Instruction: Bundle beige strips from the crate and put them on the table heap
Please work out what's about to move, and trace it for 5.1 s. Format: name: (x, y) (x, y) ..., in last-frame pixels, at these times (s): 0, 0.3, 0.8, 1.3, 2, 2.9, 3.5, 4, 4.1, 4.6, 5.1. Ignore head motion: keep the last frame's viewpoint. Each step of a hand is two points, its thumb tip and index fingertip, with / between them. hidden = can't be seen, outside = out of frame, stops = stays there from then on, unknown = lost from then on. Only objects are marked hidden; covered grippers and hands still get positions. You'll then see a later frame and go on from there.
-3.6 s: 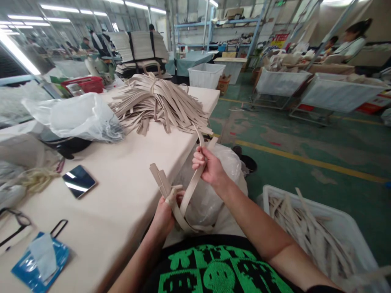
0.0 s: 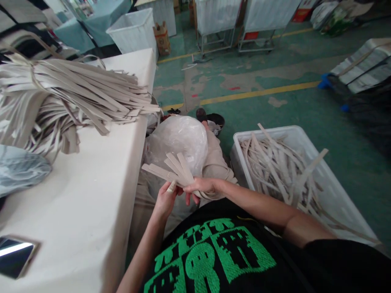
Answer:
bunch of beige strips: (186, 179) (184, 175) (185, 166) (200, 155) (193, 157) (171, 161) (171, 149) (170, 150) (176, 148) (201, 172) (201, 172)
clear plastic sleeve: hidden hidden hidden hidden (164, 182) (170, 181) (177, 180) (174, 178) (170, 175) (166, 177) (165, 179)
left hand: (177, 182)/(179, 184) (180, 179)/(179, 181) (180, 173)/(185, 177) (189, 189)/(187, 193) (170, 178)/(173, 186) (172, 183)/(163, 175) (178, 186)/(180, 183) (182, 185)/(183, 187) (176, 180)/(177, 184) (166, 172)/(168, 177) (168, 174)/(168, 179)
right hand: (182, 190)/(181, 196) (180, 187)/(181, 190) (185, 179)/(187, 180) (196, 163)/(199, 167) (189, 167)/(189, 171) (171, 175)/(173, 176) (168, 163)/(171, 165) (168, 163)/(171, 165) (173, 162)/(176, 165) (200, 187)/(205, 191) (201, 187)/(206, 193)

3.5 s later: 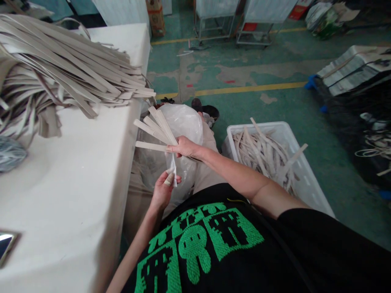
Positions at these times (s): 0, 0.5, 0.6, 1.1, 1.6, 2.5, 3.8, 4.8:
bunch of beige strips: (168, 137) (166, 138) (173, 136) (197, 161) (198, 160) (188, 152) (199, 151) (195, 153)
clear plastic sleeve: (173, 168) (170, 166) (166, 163) (161, 166) (161, 167) (159, 155) (164, 157) (191, 175)
left hand: (174, 174)/(176, 171) (179, 173)/(179, 176) (172, 168)/(173, 172) (161, 160)/(163, 165) (164, 162)/(164, 167) (177, 161)/(180, 162) (177, 157)/(177, 159) (188, 170)/(192, 173)
right hand: (164, 151)/(168, 153) (164, 151)/(167, 153) (170, 150)/(173, 153) (197, 174)/(201, 179) (197, 174)/(202, 181) (191, 169)/(192, 174) (191, 168)/(197, 172) (187, 162)/(183, 159)

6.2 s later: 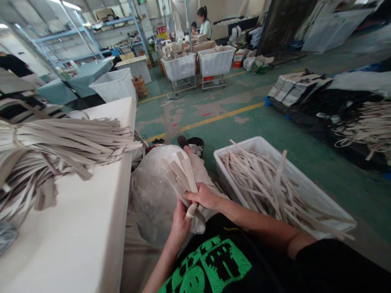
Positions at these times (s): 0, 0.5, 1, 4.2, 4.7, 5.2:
bunch of beige strips: (185, 181) (195, 164) (285, 129) (225, 161) (216, 152) (208, 145)
clear plastic sleeve: (197, 221) (190, 199) (223, 190) hidden hidden hidden
left hand: (192, 204)/(189, 195) (190, 209)/(191, 212) (188, 211)/(187, 205) unknown
right hand: (182, 194)/(188, 198) (189, 185)/(192, 183) (261, 150)/(257, 152) (211, 167)/(210, 164) unknown

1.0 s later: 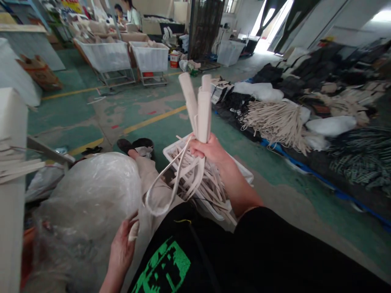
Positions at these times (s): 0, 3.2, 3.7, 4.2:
bunch of beige strips: (200, 122) (153, 162) (143, 154) (133, 147)
right hand: (186, 143)/(187, 145) (142, 172)/(139, 169) unknown

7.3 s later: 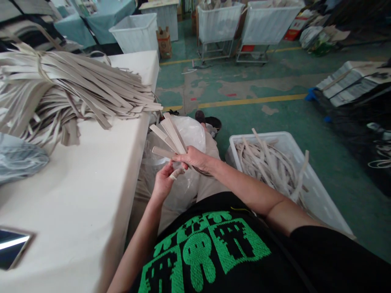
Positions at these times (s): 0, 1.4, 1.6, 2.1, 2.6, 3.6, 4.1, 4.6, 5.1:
bunch of beige strips: (175, 144) (196, 164) (193, 164) (190, 162) (193, 156) (204, 153) (208, 153) (203, 151) (202, 152)
clear plastic sleeve: (174, 168) (169, 172) (168, 172) (176, 173) (162, 165) (166, 160) (168, 165) (168, 163) (165, 162)
left hand: (182, 170)/(180, 166) (171, 169)/(172, 173) (171, 171)/(173, 173) (181, 174)/(182, 176) (184, 169)/(189, 171) (187, 166)/(193, 173) (182, 166)/(188, 171) (179, 166)/(185, 165) (178, 165)/(183, 165)
right hand: (169, 160)/(172, 163) (193, 181)/(198, 190) (192, 180)/(196, 188) (188, 175)/(191, 184) (194, 169)/(198, 175) (196, 168)/(205, 174) (196, 168)/(202, 173) (193, 168)/(200, 176) (195, 169)/(199, 174)

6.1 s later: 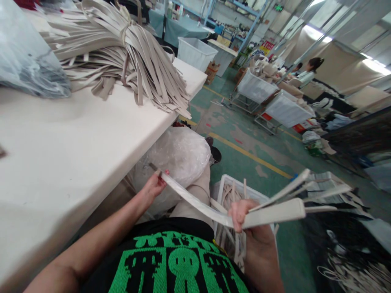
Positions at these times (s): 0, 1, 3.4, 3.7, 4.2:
bunch of beige strips: hidden (197, 173) outside (268, 171) (181, 164)
clear plastic sleeve: (189, 198) (187, 211) hidden hidden hidden
clear plastic sleeve: hidden hidden (160, 180) (160, 170) (168, 174)
left hand: (162, 171)/(165, 169) (198, 196)/(192, 191) (161, 178)/(163, 175) (163, 172)/(159, 159) (168, 185)/(164, 168)

